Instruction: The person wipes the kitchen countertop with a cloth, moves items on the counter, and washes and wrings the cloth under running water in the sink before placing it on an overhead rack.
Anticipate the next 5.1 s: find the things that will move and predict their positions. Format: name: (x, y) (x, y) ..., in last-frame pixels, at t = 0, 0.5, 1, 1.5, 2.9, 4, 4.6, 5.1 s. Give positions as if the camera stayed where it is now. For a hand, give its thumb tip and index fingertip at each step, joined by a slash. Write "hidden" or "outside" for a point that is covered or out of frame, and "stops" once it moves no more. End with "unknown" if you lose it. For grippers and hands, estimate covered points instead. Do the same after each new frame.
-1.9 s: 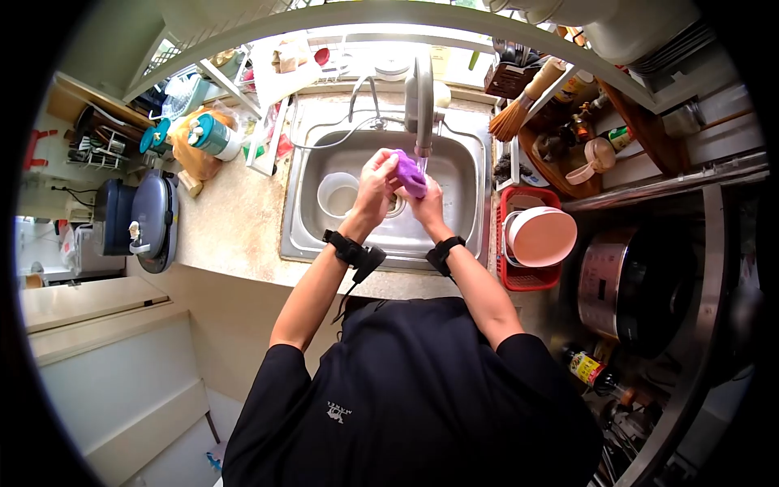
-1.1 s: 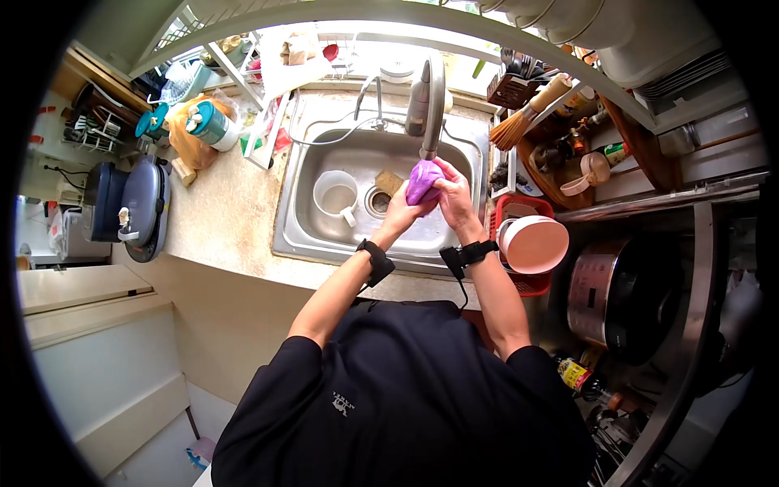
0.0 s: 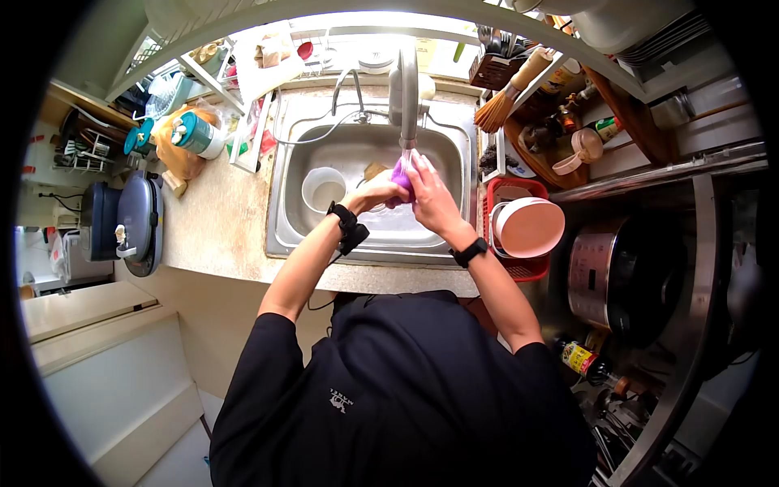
purple cloth: (400, 181) (403, 193) (404, 194) (424, 191) (394, 193) (410, 181) (405, 184) (403, 183)
left hand: (408, 199)/(408, 192) (401, 197)/(403, 187) (399, 193)/(404, 181) (385, 185)/(380, 192) (382, 189)/(370, 178) (400, 206)/(394, 189) (395, 168)/(407, 166) (387, 165)/(402, 168)
right hand: (419, 191)/(406, 161) (408, 194)/(412, 181) (397, 206)/(403, 188) (431, 188)/(430, 183) (418, 200)/(412, 193) (422, 172)/(415, 161) (406, 205)/(405, 170) (429, 122)/(427, 124)

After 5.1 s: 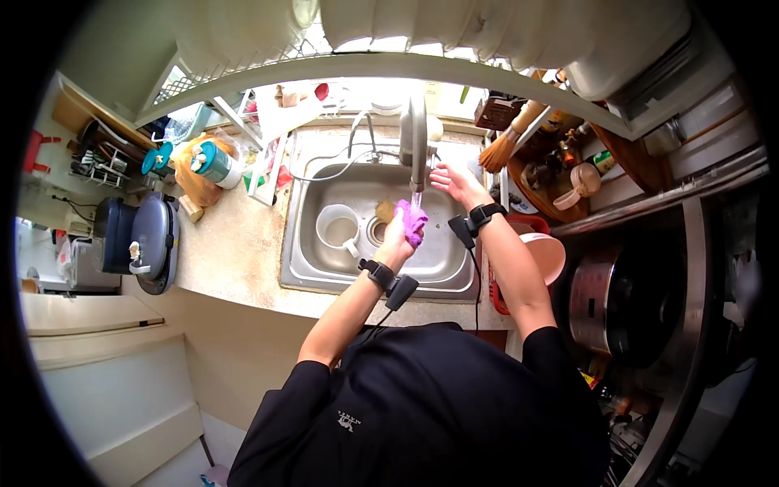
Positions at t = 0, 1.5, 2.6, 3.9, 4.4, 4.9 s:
purple cloth: (413, 222) (407, 235) (408, 238) (408, 252) (408, 247) (408, 241)
left hand: (398, 204)/(412, 207) (401, 247)/(398, 239) (411, 254)/(414, 248) (408, 261)/(402, 255) (411, 249)/(413, 239) (417, 255)/(411, 260)
right hand: (437, 163)/(435, 165) (409, 244)/(416, 242) (426, 250)/(412, 220) (414, 257)/(417, 252) (414, 257)/(418, 254) (417, 256)/(410, 233)

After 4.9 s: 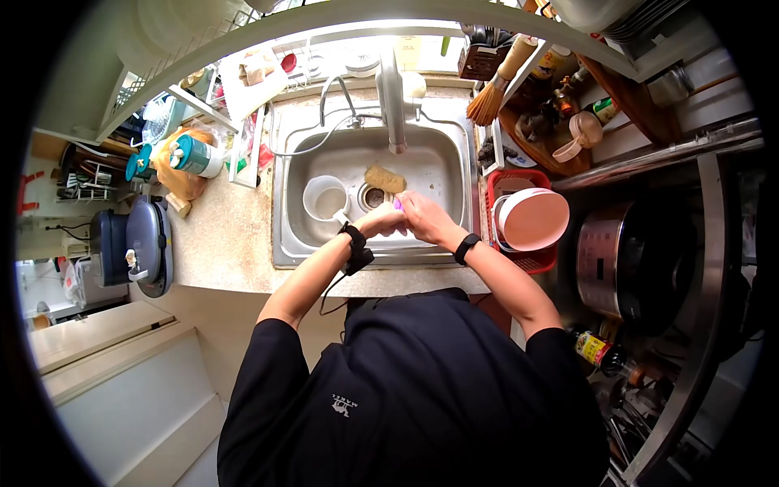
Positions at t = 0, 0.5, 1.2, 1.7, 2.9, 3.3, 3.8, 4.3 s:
purple cloth: (398, 206) hidden hidden (403, 218) (405, 214) (419, 184) (442, 199) (408, 200)
left hand: (410, 220)/(404, 226) (397, 222)/(391, 218) (401, 219)/(397, 215) (405, 233)/(399, 236) (397, 208)/(398, 207) (349, 196)/(366, 195) (388, 216)/(384, 212) (407, 199)/(413, 192)
right hand: (409, 221)/(400, 198) (399, 219)/(400, 213) (405, 226)/(402, 220) (403, 225)/(408, 211) (420, 198)/(413, 180) (483, 170)/(480, 166) (458, 175)/(453, 176) (416, 243)/(413, 232)

